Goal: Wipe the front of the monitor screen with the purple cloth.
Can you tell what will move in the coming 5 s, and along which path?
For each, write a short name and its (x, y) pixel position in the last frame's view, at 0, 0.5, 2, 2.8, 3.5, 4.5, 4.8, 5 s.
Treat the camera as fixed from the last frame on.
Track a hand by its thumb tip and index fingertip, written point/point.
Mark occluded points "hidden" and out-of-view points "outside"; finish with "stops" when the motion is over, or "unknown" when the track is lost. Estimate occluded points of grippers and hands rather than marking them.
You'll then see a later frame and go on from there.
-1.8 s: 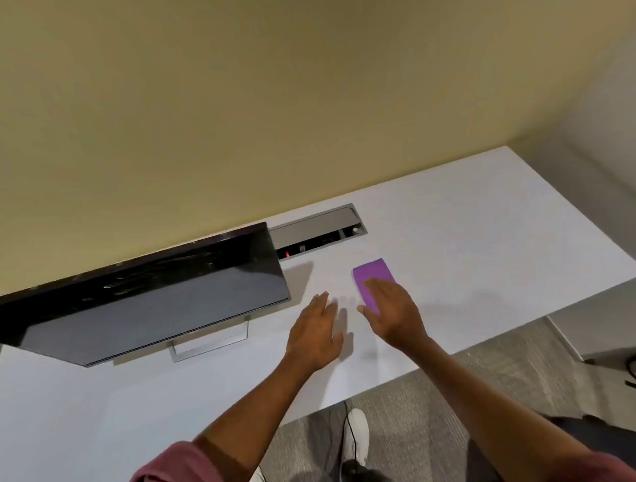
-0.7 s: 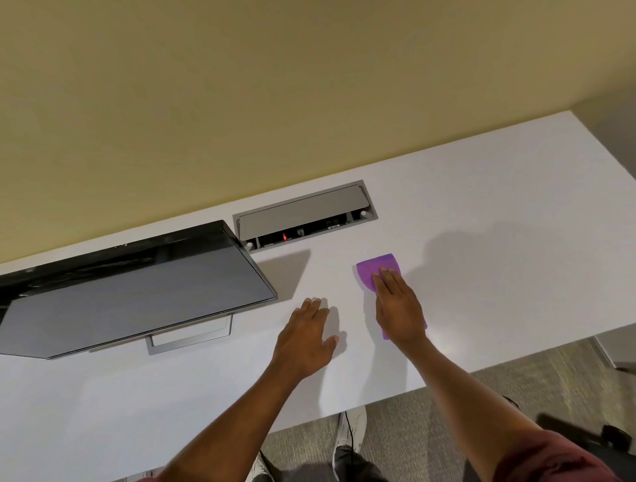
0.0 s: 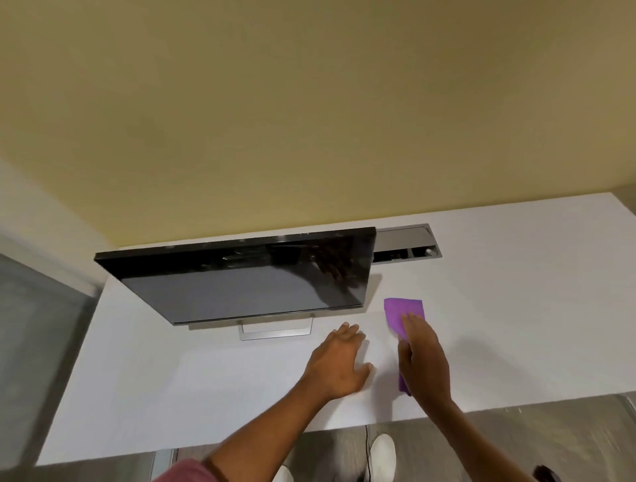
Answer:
purple cloth: (405, 328) (298, 344) (134, 252) (160, 249) (244, 241) (280, 238) (301, 235) (332, 230)
left hand: (372, 362)/(363, 327) (245, 367)/(246, 328) (61, 296)/(88, 263) (76, 304)/(93, 265) (143, 291)/(158, 245) (201, 290)/(204, 240) (212, 290)/(216, 242) (213, 287)/(216, 239)
right hand: (408, 344)/(409, 324) (294, 359)/(299, 327) (144, 281)/(124, 250) (166, 276)/(149, 245) (258, 267)/(238, 235) (292, 271)/(274, 234) (320, 265)/(298, 230) (351, 261)/(333, 226)

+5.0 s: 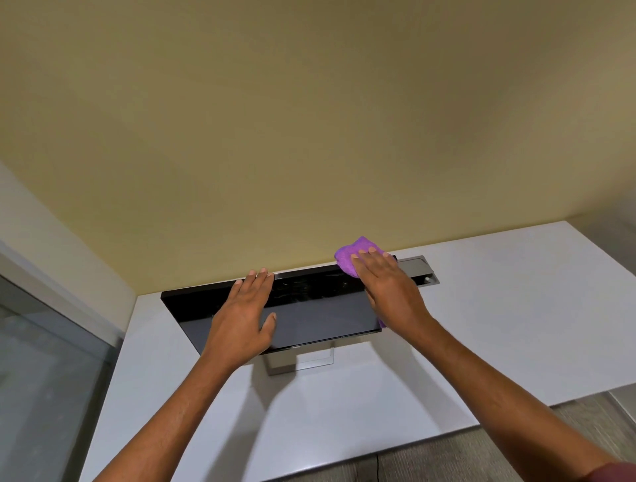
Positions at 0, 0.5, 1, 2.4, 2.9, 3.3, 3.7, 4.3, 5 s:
purple cloth: (360, 260) (385, 275) (388, 295) (382, 346) (388, 303) (383, 279) (388, 268) (372, 296) (372, 285)
left hand: (269, 314)/(268, 273) (266, 317)/(271, 275) (265, 318)/(271, 275) (240, 327)/(271, 274) (243, 325)/(269, 273) (247, 319)/(269, 267) (246, 318)/(270, 266) (244, 320)/(269, 269) (252, 312)/(273, 274)
right hand: (377, 285)/(362, 257) (397, 276)/(397, 247) (396, 287)/(395, 263) (389, 333)/(387, 317) (398, 296)/(394, 289) (388, 276)/(401, 245) (384, 278)/(392, 252) (376, 292)/(377, 285) (364, 289)/(384, 265)

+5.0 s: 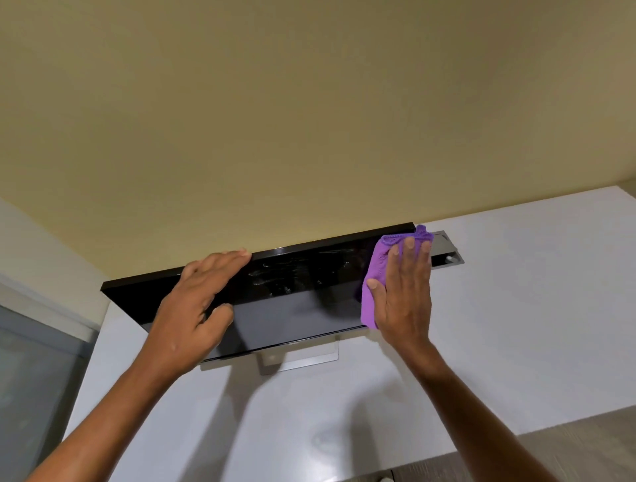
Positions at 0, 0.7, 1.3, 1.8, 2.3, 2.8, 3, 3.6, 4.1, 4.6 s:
purple cloth: (386, 268) (363, 298) (361, 309) (364, 280) (356, 268) (371, 289) (379, 269) (357, 306) (366, 324) (373, 260)
right hand: (374, 274)/(401, 241) (375, 284)/(407, 271) (379, 302)/(400, 311) (371, 269)/(406, 263) (350, 285)/(365, 259) (370, 305)/(384, 281) (376, 282)/(390, 257) (366, 315)/(342, 297) (368, 324)/(340, 318) (391, 270)/(370, 246)

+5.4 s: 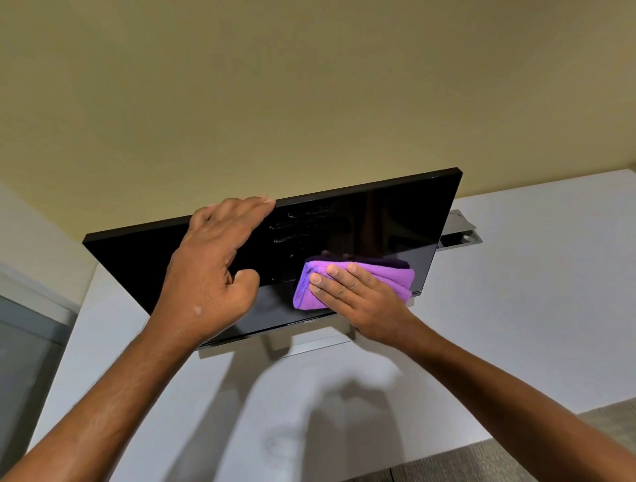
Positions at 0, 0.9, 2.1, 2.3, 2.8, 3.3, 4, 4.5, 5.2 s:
purple cloth: (350, 282) (404, 253) (317, 275) (338, 271) (312, 245) (292, 289) (366, 308) (363, 308) (390, 302)
left hand: (240, 275)/(267, 202) (127, 304)/(152, 221) (124, 308)/(151, 223) (125, 308)/(152, 223) (123, 306)/(150, 223) (125, 307)/(151, 224) (122, 312)/(149, 230) (132, 306)/(153, 228) (135, 303)/(154, 231)
right hand: (352, 288)/(319, 276) (417, 259)/(384, 240) (309, 278)/(276, 269) (333, 271)/(300, 261) (314, 248)/(280, 229) (282, 295)/(246, 285) (347, 325)/(325, 309) (343, 323)/(318, 309) (380, 310)/(352, 302)

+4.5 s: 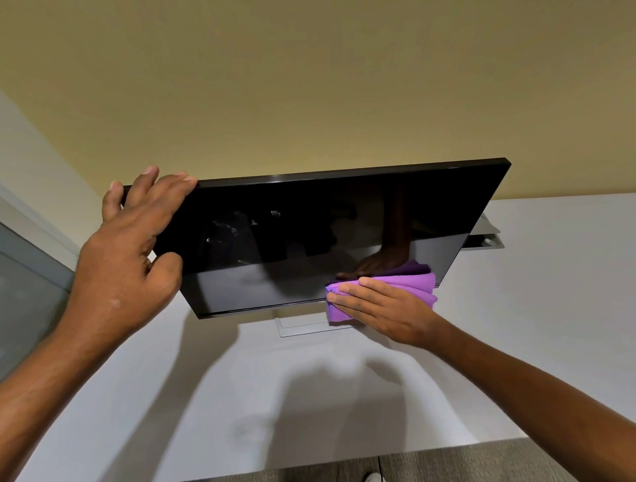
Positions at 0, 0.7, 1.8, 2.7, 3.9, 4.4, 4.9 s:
purple cloth: (382, 296) (409, 293) (366, 244) (334, 218) (277, 214) (234, 265) (248, 305)
left hand: (161, 259)/(190, 183) (164, 257)/(189, 187) (170, 255)/(193, 187) (171, 254)/(192, 184) (97, 281)/(130, 190) (96, 280)/(132, 191) (93, 284)/(128, 194)
right hand: (360, 308)/(336, 291) (397, 301)/(370, 289) (383, 246)/(356, 224) (319, 227)/(330, 186) (285, 218)/(245, 188) (229, 272)/(185, 253) (240, 319)/(194, 316)

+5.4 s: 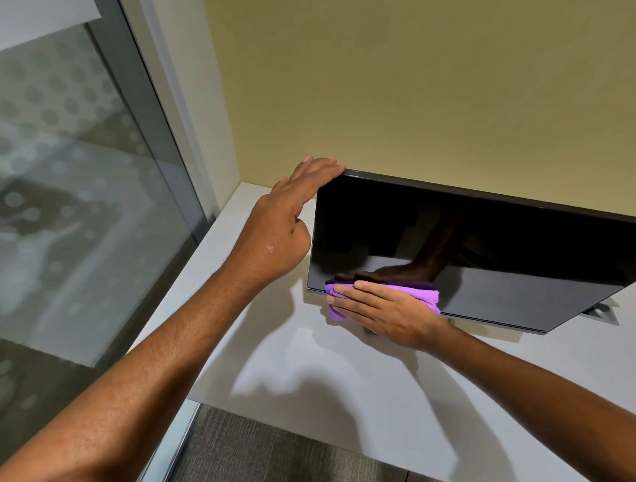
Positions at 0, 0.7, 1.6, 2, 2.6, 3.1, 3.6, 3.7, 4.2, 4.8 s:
purple cloth: (382, 300) (366, 275) (357, 248) (362, 248) (362, 205) (355, 214) (347, 275) (348, 282) (361, 270) (405, 228)
left hand: (277, 234)/(334, 168) (274, 236)/(335, 166) (265, 232)/(335, 166) (269, 231)/(336, 164) (274, 220)/(330, 147) (276, 220)/(329, 144) (275, 225)/(330, 152) (276, 225)/(330, 153) (272, 227)/(336, 165) (278, 226)/(336, 164)
right hand: (365, 312)/(337, 292) (335, 279)/(317, 249) (346, 253)/(335, 247) (359, 267)/(329, 249) (354, 222)/(336, 195) (341, 231)/(324, 204) (338, 286)/(312, 270) (338, 293)/(312, 277) (353, 273)/(328, 258) (404, 246)/(378, 222)

